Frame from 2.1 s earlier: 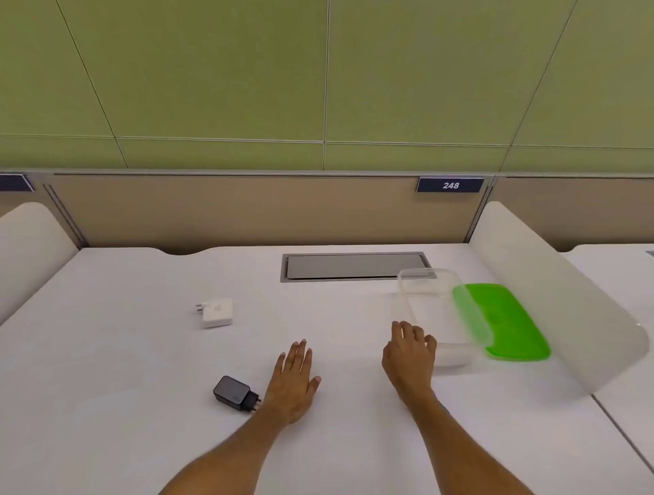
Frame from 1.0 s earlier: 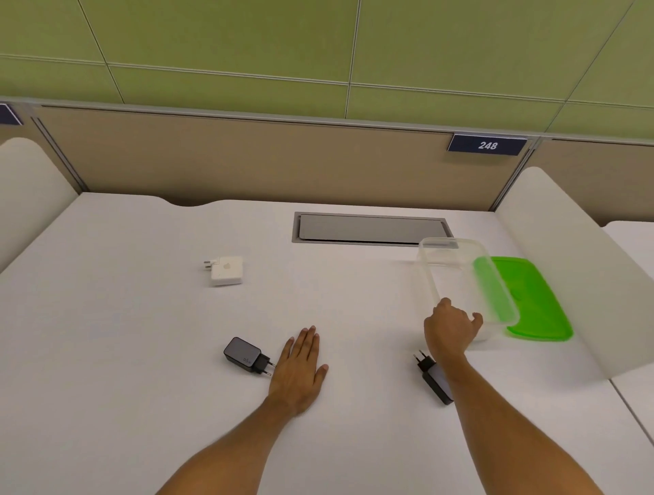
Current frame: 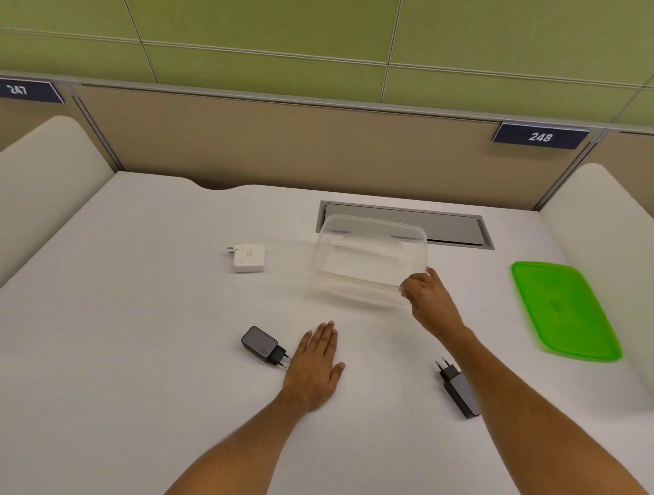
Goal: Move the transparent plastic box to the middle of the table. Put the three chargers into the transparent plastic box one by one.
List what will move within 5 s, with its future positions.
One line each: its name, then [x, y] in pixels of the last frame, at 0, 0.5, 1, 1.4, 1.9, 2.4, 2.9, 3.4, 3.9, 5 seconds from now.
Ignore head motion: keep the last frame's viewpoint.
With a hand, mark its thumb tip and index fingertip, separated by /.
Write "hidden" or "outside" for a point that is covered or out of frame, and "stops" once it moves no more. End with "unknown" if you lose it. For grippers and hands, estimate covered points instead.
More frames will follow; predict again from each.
dark grey charger: [460, 391] [460, 391] [460, 391] [460, 391] [456, 384] [449, 371] [402, 270] [380, 250] [382, 270] [386, 283]
right hand: [416, 296]/[409, 296] [414, 290]/[405, 281] [419, 303]/[426, 277] [424, 348]/[442, 332] [441, 387]/[453, 358] [446, 374]/[449, 360] [397, 278]/[402, 265] [383, 256]/[386, 245] [383, 275]/[386, 268] [269, 316]/[278, 305]

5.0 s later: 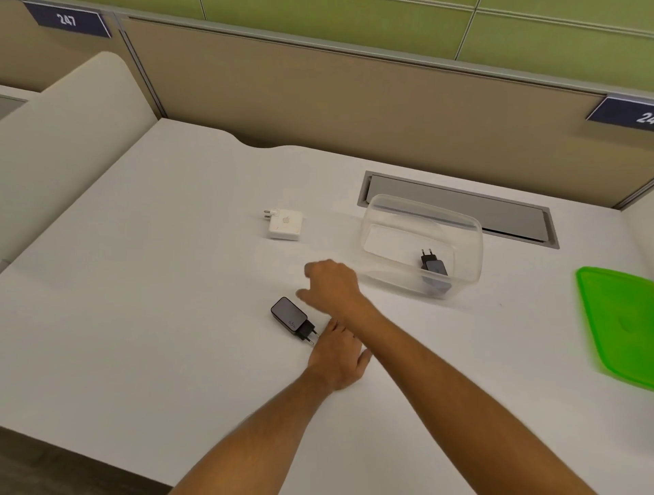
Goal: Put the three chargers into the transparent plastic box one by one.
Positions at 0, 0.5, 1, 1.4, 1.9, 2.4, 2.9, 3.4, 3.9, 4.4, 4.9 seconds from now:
dark grey charger: [293, 318] [300, 284] [308, 249] [367, 217] [389, 251] [381, 261] [380, 268] stops
white square charger: [285, 225] [285, 225] [285, 225] [285, 225] [285, 225] [285, 225] [285, 225] [285, 225] [280, 223] [278, 226] [310, 185]

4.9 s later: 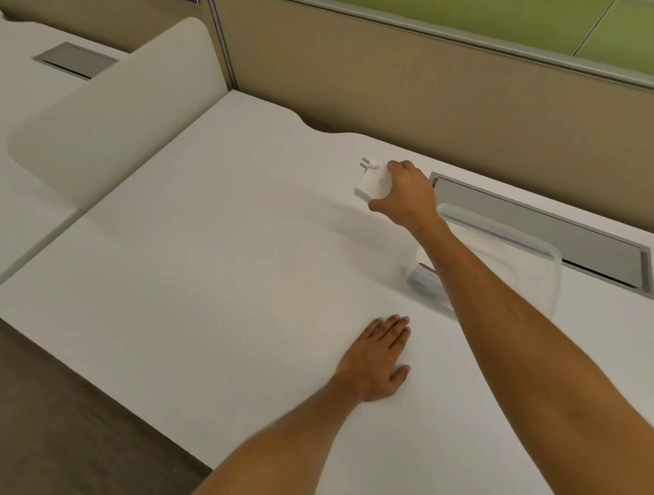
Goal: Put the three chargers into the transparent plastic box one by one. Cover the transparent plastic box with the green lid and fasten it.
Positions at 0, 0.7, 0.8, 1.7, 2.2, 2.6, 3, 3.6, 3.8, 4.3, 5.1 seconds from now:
green plastic lid: outside outside outside outside outside outside hidden outside outside [575, 257] [521, 260]
white square charger: [374, 183] [458, 247] [454, 255] [464, 263] [464, 263] [464, 263] [464, 263] [464, 263] [464, 263] hidden hidden
left hand: [405, 363]/[405, 324] [407, 364]/[407, 326] [407, 365]/[406, 327] [406, 365]/[406, 326] [413, 366]/[404, 331] [415, 366]/[405, 331] [418, 369]/[406, 330] [450, 287]/[432, 249] [456, 257]/[437, 229] [451, 242]/[439, 222] [422, 256]/[420, 234]
right hand: [371, 205]/[390, 173] [447, 265]/[474, 245] [446, 272]/[471, 250] [621, 306]/[628, 295] outside outside outside outside outside [643, 238]/[638, 242] [537, 253]/[565, 257]

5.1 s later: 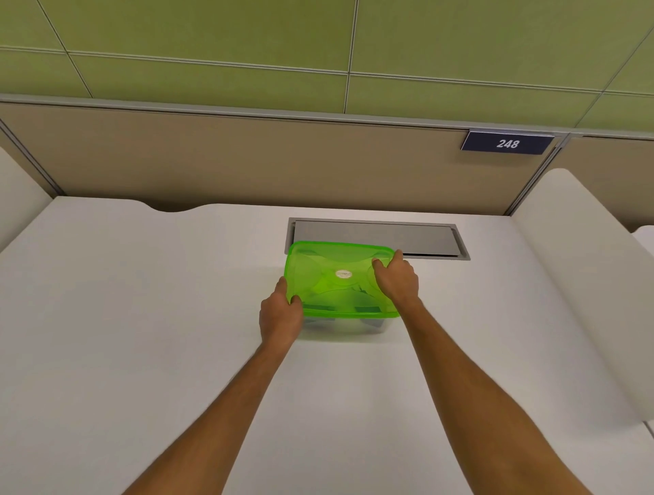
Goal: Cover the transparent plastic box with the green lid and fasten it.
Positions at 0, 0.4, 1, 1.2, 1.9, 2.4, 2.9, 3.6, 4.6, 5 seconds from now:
left hand: [291, 297]/[285, 278] [291, 291]/[286, 280] [292, 283]/[280, 276] [297, 258]/[287, 253] [298, 239]/[300, 255] [297, 239]/[297, 254] [298, 239]/[297, 255] [300, 238]/[299, 254] [302, 241]/[297, 253] [301, 249]/[290, 263]
right hand: [376, 259]/[398, 255] [376, 258]/[403, 261] [382, 258]/[402, 264] [381, 258]/[403, 264] [389, 241]/[393, 256] [389, 237]/[393, 253] [391, 238]/[394, 252] [388, 242]/[392, 255] [405, 271]/[408, 294] [404, 271]/[406, 293]

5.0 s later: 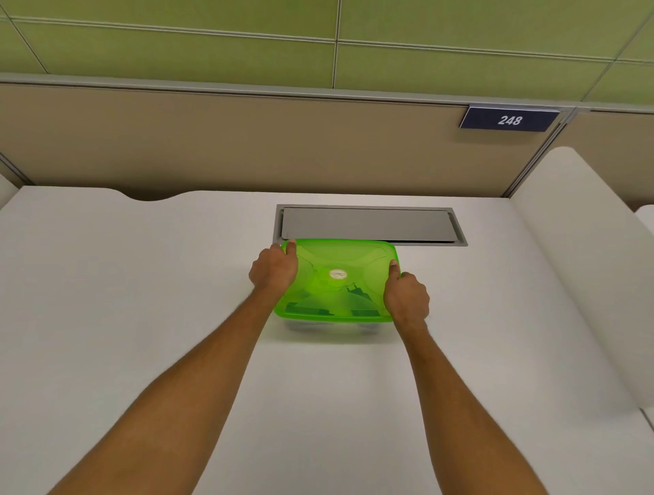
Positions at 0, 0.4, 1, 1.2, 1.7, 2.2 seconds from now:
left hand: [288, 241]/[278, 255] [275, 269]/[274, 288] [280, 274]/[277, 258] [286, 273]/[286, 252] [289, 270]/[289, 252] [291, 267]/[284, 244]
right hand: [398, 262]/[401, 283] [400, 263]/[402, 276] [380, 236]/[385, 245] [383, 238]/[383, 248] [384, 237]/[386, 247] [400, 200]/[406, 227]

